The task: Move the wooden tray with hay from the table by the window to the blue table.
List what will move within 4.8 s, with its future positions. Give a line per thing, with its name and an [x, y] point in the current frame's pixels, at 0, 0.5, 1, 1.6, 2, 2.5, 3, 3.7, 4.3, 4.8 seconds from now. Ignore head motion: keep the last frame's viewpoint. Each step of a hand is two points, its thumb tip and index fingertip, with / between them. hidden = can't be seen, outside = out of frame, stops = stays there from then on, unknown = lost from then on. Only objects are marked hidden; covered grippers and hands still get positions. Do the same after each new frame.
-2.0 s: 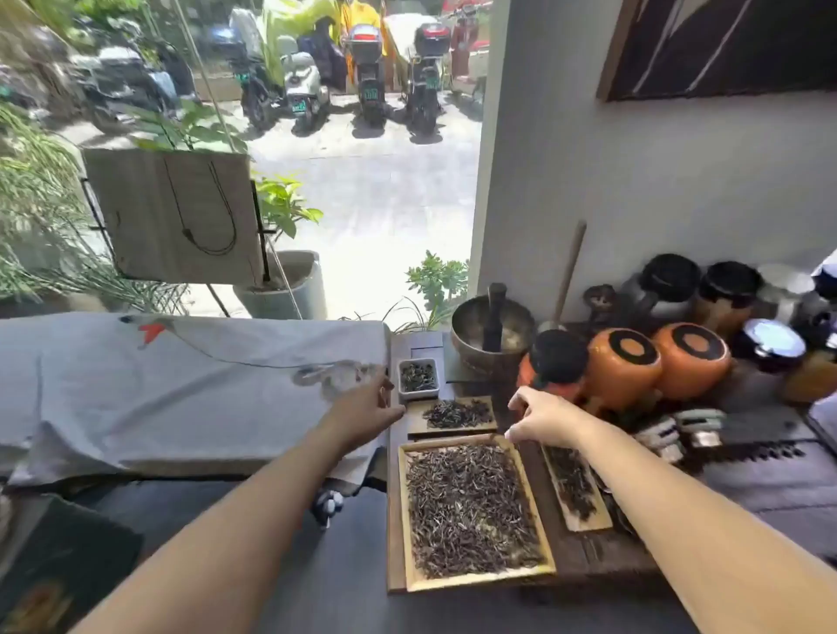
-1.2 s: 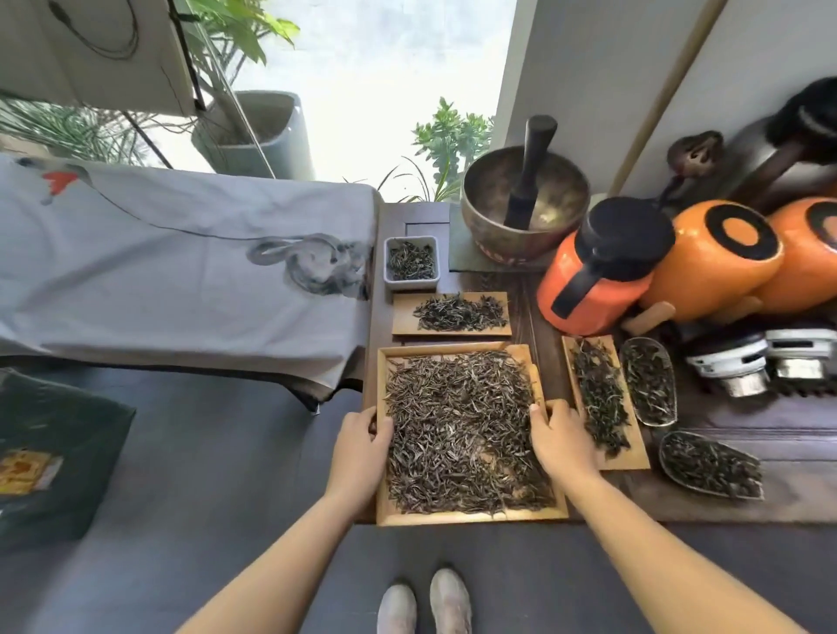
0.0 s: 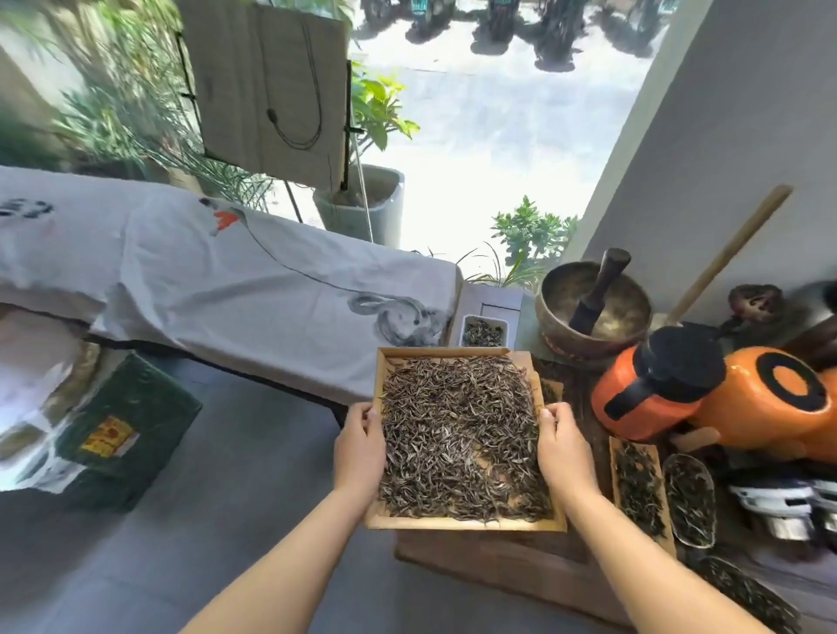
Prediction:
square wooden tray: [463, 438] [227, 350] outside hidden hidden hidden hidden hidden hidden hidden
hay-like dried tea leaves: [462, 438] [223, 349] outside hidden hidden hidden hidden hidden hidden hidden
left hand: [371, 406]/[378, 408] [100, 343]/[122, 352] outside unknown
right hand: [545, 408]/[538, 417] [347, 277]/[351, 289] outside unknown

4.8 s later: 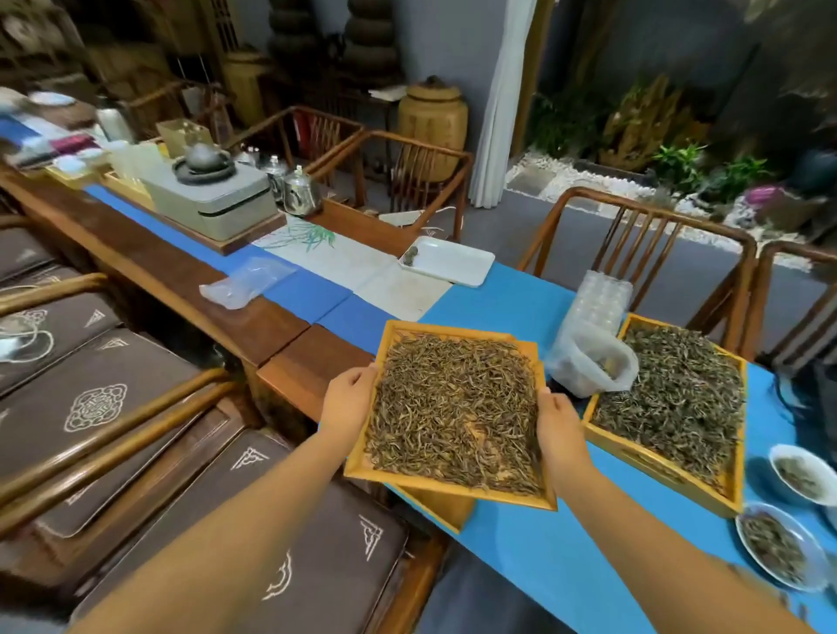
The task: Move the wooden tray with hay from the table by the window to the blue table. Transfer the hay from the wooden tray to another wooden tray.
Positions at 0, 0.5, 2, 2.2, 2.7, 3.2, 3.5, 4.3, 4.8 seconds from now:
square wooden tray: [455, 413] [430, 436] [413, 456] [414, 454] [413, 459] [409, 462] [405, 461] [402, 470] [412, 468]
hay-like dried tea leaves: [455, 412] [429, 436] [411, 457] [412, 456] [407, 463] [397, 464] [392, 464] [388, 480] [396, 492]
left hand: [372, 361]/[385, 370] [356, 412]/[370, 426] [346, 435]/[362, 448] [353, 431]/[368, 446] [342, 440]/[359, 452] [337, 445]/[354, 457] [333, 445]/[352, 455] [329, 452]/[347, 466] [341, 449]/[360, 461]
right hand: [545, 387]/[533, 411] [494, 403]/[485, 419] [450, 426]/[440, 405] [456, 417]/[445, 401] [481, 396]/[472, 390] [418, 449]/[398, 429] [425, 447]/[407, 431] [461, 403]/[454, 398] [373, 456]/[365, 423]

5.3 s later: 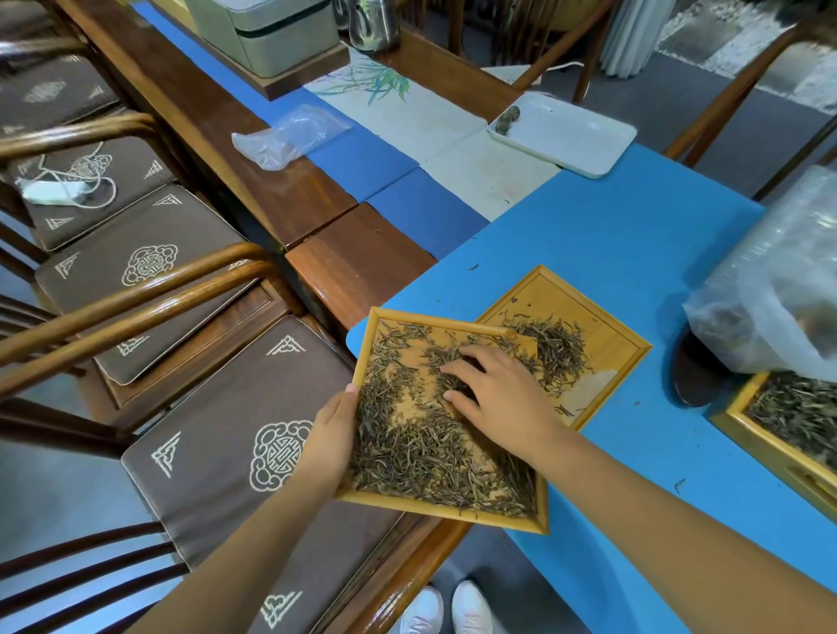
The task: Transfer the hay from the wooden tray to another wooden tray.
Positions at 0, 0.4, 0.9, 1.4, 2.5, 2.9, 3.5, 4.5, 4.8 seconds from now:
square wooden tray: [446, 418] [439, 418] [425, 419] [425, 417] [414, 442] [404, 441] [422, 425] [419, 439] [417, 443]
hay-like dried tea leaves: [428, 446] [426, 447] [404, 451] [402, 453] [383, 474] [368, 475] [353, 454] [526, 349] [529, 344]
left hand: [349, 383]/[373, 396] [344, 382]/[367, 396] [330, 383]/[352, 396] [337, 379]/[361, 394] [323, 392]/[346, 407] [307, 398]/[330, 409] [329, 384]/[349, 405] [325, 391]/[344, 405] [322, 398]/[348, 415]
right hand: [447, 388]/[441, 362] [494, 369]/[483, 350] [539, 355]/[516, 338] [478, 501]/[460, 437] [512, 382]/[499, 362] [520, 369]/[503, 345] [387, 488]/[359, 458] [502, 385]/[496, 365] [531, 376]/[518, 359]

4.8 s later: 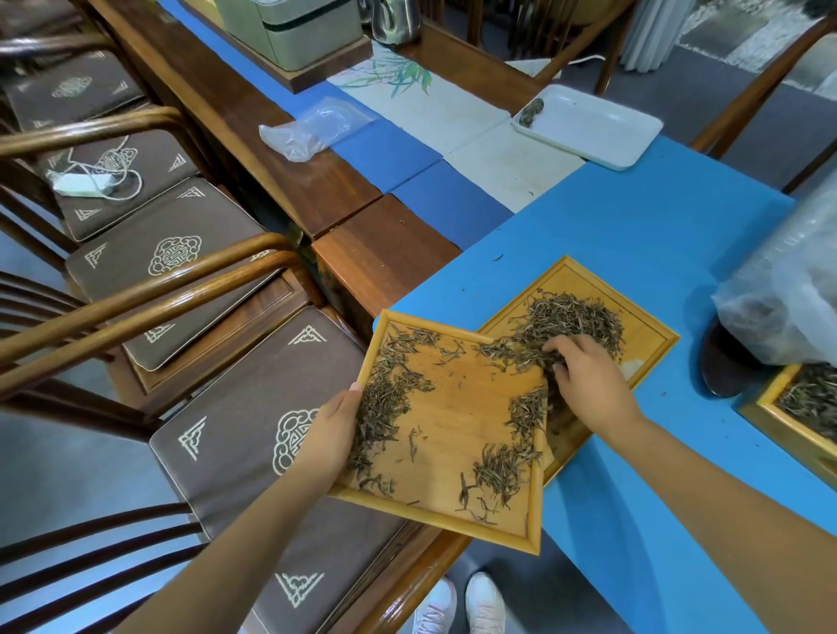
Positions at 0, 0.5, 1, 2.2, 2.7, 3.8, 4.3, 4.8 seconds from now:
square wooden tray: [446, 427] [458, 424] [462, 432] [438, 418] [433, 415] [425, 428] [441, 413] [545, 400]
hay-like dried tea leaves: [562, 329] [577, 339] stops
left hand: [353, 381]/[378, 399] [361, 373]/[393, 394] [360, 374]/[394, 400] [346, 374]/[378, 397] [344, 368]/[377, 390] [333, 381]/[363, 404] [344, 369]/[377, 391] [450, 337]/[487, 367]
right hand: [558, 365]/[545, 348] [383, 445]/[367, 395] [395, 389]/[390, 355] [507, 407]/[494, 380] [511, 503]/[487, 474] [519, 377]/[519, 354] [565, 358]/[550, 338] [692, 373]/[674, 349]

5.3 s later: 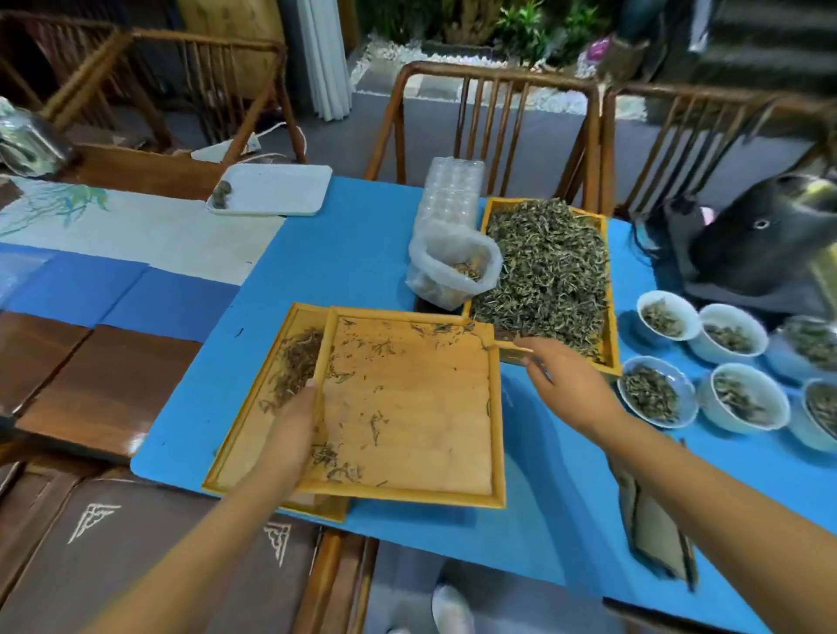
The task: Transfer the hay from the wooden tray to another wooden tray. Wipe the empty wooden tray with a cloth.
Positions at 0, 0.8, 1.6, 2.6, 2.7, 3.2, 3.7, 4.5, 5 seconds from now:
square wooden tray: [407, 404] [508, 428] [440, 413] [264, 448] [260, 452] [255, 460] [269, 458] [231, 460] [240, 453]
folded gray-brown cloth: [654, 516] [653, 468] [571, 388] [150, 469] [143, 464] [155, 415] [127, 403] [258, 369] [169, 414]
left hand: [309, 378]/[344, 392] [424, 383]/[453, 407] [350, 381]/[385, 406] [109, 465]/[193, 461] [104, 470]/[186, 466] [122, 485]/[173, 488] [136, 479]/[179, 480] [94, 497]/[148, 491] [109, 482]/[165, 479]
right hand: [526, 356]/[514, 340] [616, 483]/[636, 455] [564, 392]/[562, 353] [205, 478]/[160, 458] [197, 473]/[152, 453] [206, 421]/[174, 396] [180, 406]/[137, 382] [302, 377]/[273, 350] [218, 422]/[178, 393]

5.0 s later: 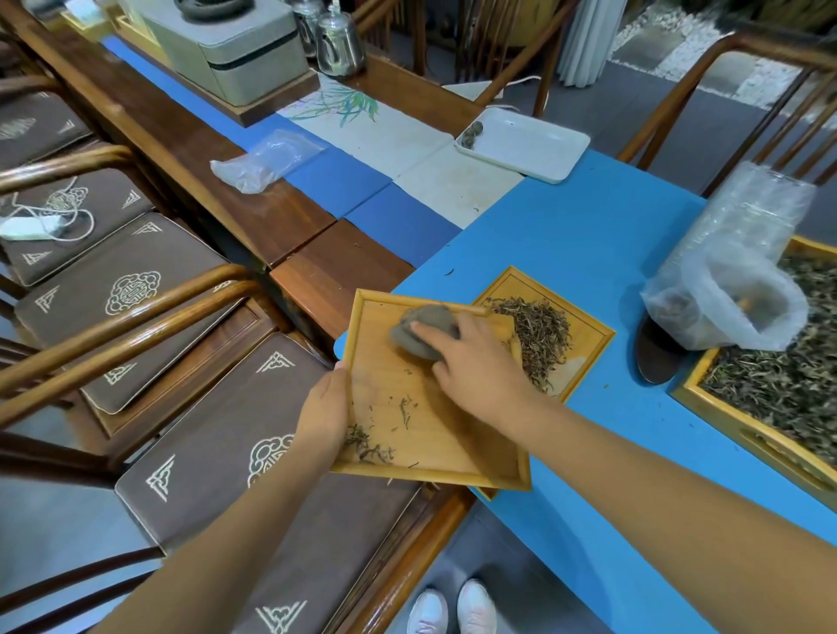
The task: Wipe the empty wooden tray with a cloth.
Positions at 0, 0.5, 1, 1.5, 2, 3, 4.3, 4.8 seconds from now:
square wooden tray: [432, 387] [430, 381] [439, 378] [446, 367] [448, 367] [432, 372] [430, 390] [425, 389]
folded gray-brown cloth: [424, 332] [466, 331] [432, 336] [388, 383] [447, 386] [465, 423] [510, 364] [484, 412]
left hand: [338, 358]/[366, 375] [332, 359]/[362, 378] [348, 352]/[375, 371] [344, 338]/[384, 360] [355, 354]/[383, 365] [338, 356]/[360, 366] stops
right hand: [435, 354]/[413, 311] [477, 353]/[459, 312] [440, 356]/[418, 318] [401, 400]/[364, 375] [465, 397]/[424, 383] [485, 438]/[446, 431] [535, 390]/[496, 365] [513, 454]/[473, 419]

